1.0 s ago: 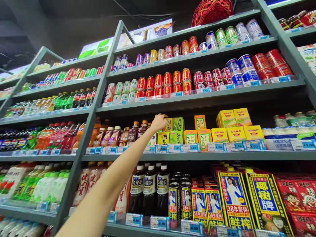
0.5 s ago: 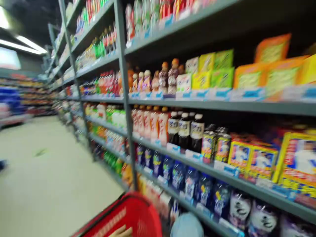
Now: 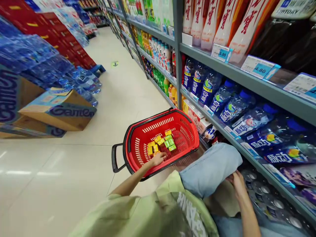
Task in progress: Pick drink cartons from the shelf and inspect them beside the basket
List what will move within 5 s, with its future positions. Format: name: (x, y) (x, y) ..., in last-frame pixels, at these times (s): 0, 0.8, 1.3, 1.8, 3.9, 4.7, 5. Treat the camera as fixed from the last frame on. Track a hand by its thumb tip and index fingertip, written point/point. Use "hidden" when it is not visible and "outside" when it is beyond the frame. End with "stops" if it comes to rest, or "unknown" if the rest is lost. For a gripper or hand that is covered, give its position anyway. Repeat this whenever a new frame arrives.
yellow drink carton with green picture: hidden hidden (158, 142) (182, 127) (255, 194) (252, 183) (255, 183)
left hand: (169, 157)/(166, 159) (168, 145)/(166, 146) (160, 143)/(155, 143) (182, 124)/(181, 122) (263, 188)/(264, 194) (257, 167)/(261, 175) (257, 169)/(262, 175)
right hand: (229, 169)/(227, 166) (233, 174)/(229, 171) (237, 180)/(235, 180) (234, 175)/(232, 177) unknown

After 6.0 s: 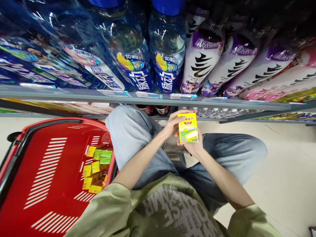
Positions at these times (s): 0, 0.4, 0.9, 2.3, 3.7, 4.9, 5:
left hand: (186, 118)/(191, 114) (183, 112)/(189, 111) (183, 113)/(189, 110) (184, 114)/(190, 108) (181, 110)/(189, 115) stops
right hand: (195, 121)/(179, 123) (192, 121)/(180, 124) (193, 120)/(181, 125) (194, 121)/(183, 123) (181, 127)/(182, 127) (185, 122)/(182, 125) (187, 122)/(182, 125)

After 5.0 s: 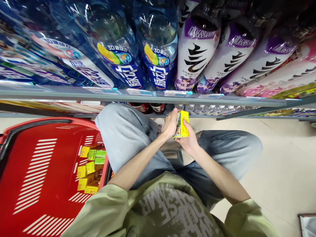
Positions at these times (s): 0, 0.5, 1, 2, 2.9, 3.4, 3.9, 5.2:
yellow drink carton with green picture: (182, 124) (180, 129) (177, 131) (177, 131) (177, 131) (178, 131) (183, 126) (186, 130)
left hand: (175, 108)/(183, 114) (175, 111)/(181, 111) (173, 111)/(179, 111) (176, 115)/(179, 112) unknown
right hand: (183, 120)/(178, 123) (185, 121)/(175, 125) (185, 121)/(175, 124) (183, 125)/(177, 127) (183, 125)/(181, 133) (185, 123)/(176, 124) (183, 124)/(173, 126) (180, 128)/(185, 138)

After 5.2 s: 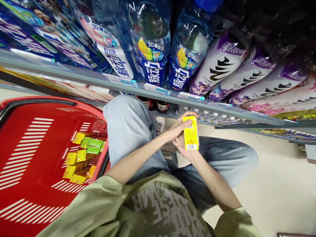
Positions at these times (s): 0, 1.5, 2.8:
left hand: (192, 122)/(200, 117) (189, 119)/(198, 116) (184, 121)/(194, 115)
right hand: (184, 130)/(187, 140) (187, 128)/(188, 139) (190, 125)/(189, 127)

